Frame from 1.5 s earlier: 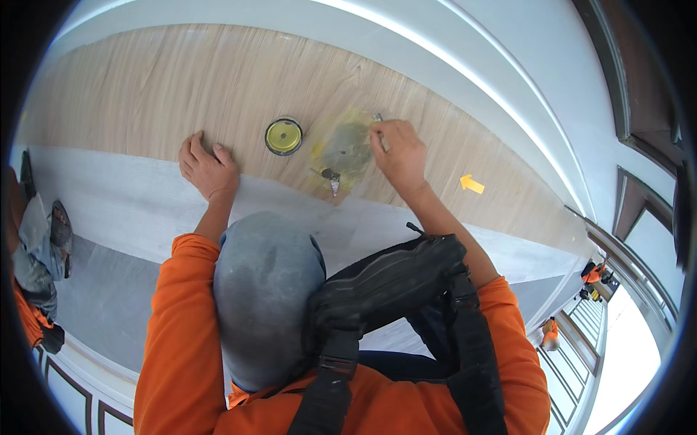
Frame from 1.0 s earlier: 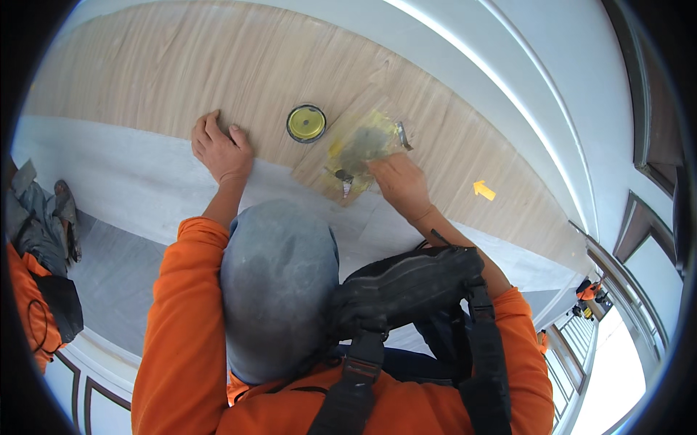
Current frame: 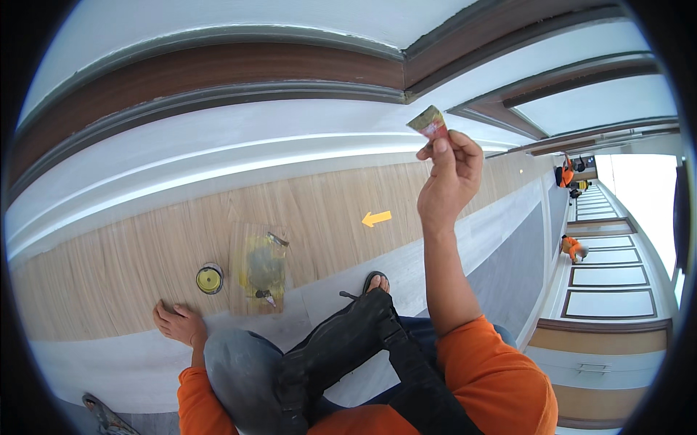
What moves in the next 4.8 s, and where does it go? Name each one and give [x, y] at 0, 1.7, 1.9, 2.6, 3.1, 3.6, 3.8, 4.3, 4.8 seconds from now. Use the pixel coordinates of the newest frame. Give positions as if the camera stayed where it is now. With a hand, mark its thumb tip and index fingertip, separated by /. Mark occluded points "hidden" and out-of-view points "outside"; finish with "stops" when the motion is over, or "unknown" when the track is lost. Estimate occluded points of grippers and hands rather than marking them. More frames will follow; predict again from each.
wide red putty-stained scraper card: [429, 124] [424, 110] [420, 107] [415, 107] [443, 114] [410, 109] [302, 233] [282, 285] [273, 288]
right hand: [439, 142]/[446, 133] [435, 121]/[439, 116] [434, 116]/[436, 111] [431, 112]/[431, 110] [456, 133]/[465, 128] [430, 125]/[447, 107] [320, 230]/[316, 224] [292, 283]/[287, 282] [281, 286]/[278, 282]

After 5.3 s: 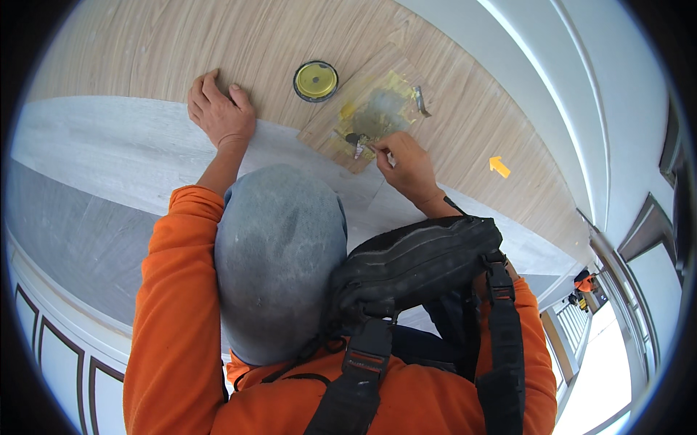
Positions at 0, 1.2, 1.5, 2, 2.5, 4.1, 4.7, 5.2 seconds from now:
wide red putty-stained scraper card: [370, 146] [383, 110] [542, 121] hidden hidden hidden [676, 238] [660, 201]
right hand: [381, 152]/[382, 147] [393, 115]/[396, 113] [563, 135]/[566, 132] unknown

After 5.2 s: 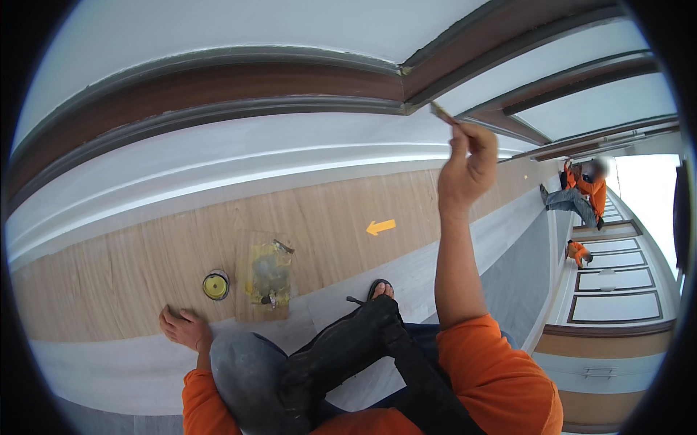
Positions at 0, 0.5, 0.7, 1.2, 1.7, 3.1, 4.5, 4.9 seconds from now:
wide red putty-stained scraper card: [444, 115] [287, 258] [296, 286] [283, 275] [276, 250] [402, 136] [417, 99] [398, 99]
right hand: [454, 129]/[459, 127] [297, 254]/[294, 250] [304, 284]/[300, 281] [289, 276]/[289, 275] [284, 253]/[282, 250] [411, 158]/[428, 153] [410, 124]/[413, 124] [390, 122]/[389, 130]

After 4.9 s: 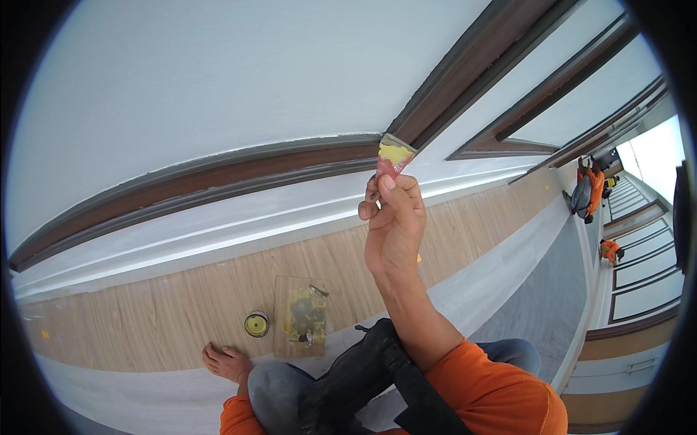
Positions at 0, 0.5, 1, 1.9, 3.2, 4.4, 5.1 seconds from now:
wide red putty-stained scraper card: [393, 157] [389, 158] [419, 157] [415, 149] [396, 237] [332, 259] [317, 269]
left hand: [223, 348]/[206, 344] [223, 349]/[206, 345] [223, 348]/[207, 344] [224, 348]/[206, 345] [223, 348]/[206, 343] [307, 333]/[292, 328] [324, 343]/[311, 326]
right hand: [389, 178]/[391, 183] [385, 177]/[384, 184] [417, 178]/[427, 175] [420, 168]/[430, 165] [416, 237]/[414, 232] [339, 257]/[336, 254] [323, 267]/[319, 268]

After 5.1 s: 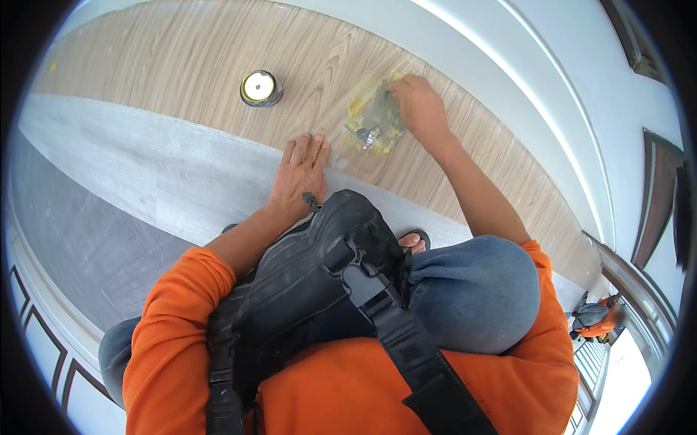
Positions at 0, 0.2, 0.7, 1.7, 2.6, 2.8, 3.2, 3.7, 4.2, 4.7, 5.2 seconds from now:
wide red putty-stained scraper card: [389, 90] [381, 122] [379, 93] [404, 128] [604, 88] [613, 87] [538, 119] [558, 137] [555, 133] [482, 91] [602, 63]
narrow gray and pink scraper: [368, 139] [368, 139] [368, 139] [368, 139] [368, 139] [368, 139] [373, 138] [369, 135] [371, 127] [426, 73] [562, 16]
left hand: [320, 176]/[323, 145] [320, 173]/[323, 144] [317, 169]/[321, 141] [317, 169]/[323, 143] [182, 273]/[188, 210] [270, 189]/[258, 177] [362, 155]/[352, 148] [361, 145]/[352, 141] [359, 132]/[350, 130] [384, 85]/[381, 84] outside/[480, 7]
right hand: [398, 94]/[392, 90] [392, 127]/[385, 120] [385, 97]/[382, 95] [415, 130]/[412, 122] [602, 117]/[615, 115] [608, 116]/[622, 108] [545, 145]/[554, 135] [564, 163]/[568, 153] [561, 156]/[564, 146] [490, 112]/[488, 107] [591, 92]/[619, 111]

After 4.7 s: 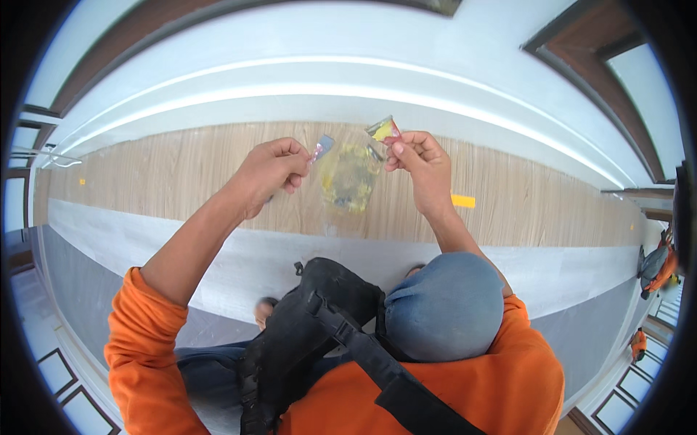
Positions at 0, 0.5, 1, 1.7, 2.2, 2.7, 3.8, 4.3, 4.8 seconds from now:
wide red putty-stained scraper card: [384, 132] [366, 66] [337, 71] [340, 95] [394, 35] [448, 23] outside outside outside
narrow gray and pink scraper: [322, 147] [273, 100] [245, 88] [272, 99] [268, 14] outside outside outside outside
left hand: [308, 166]/[307, 166] [262, 113]/[271, 121] [231, 102]/[250, 110] [253, 109]/[272, 115] [244, 42]/[252, 36] [316, 5]/outside [311, 6]/[316, 6] outside outside
right hand: [398, 143]/[397, 140] [382, 89]/[392, 83] [352, 98]/[358, 93] [354, 104]/[351, 98] [433, 60]/[435, 44] [481, 55]/[484, 38] outside outside outside

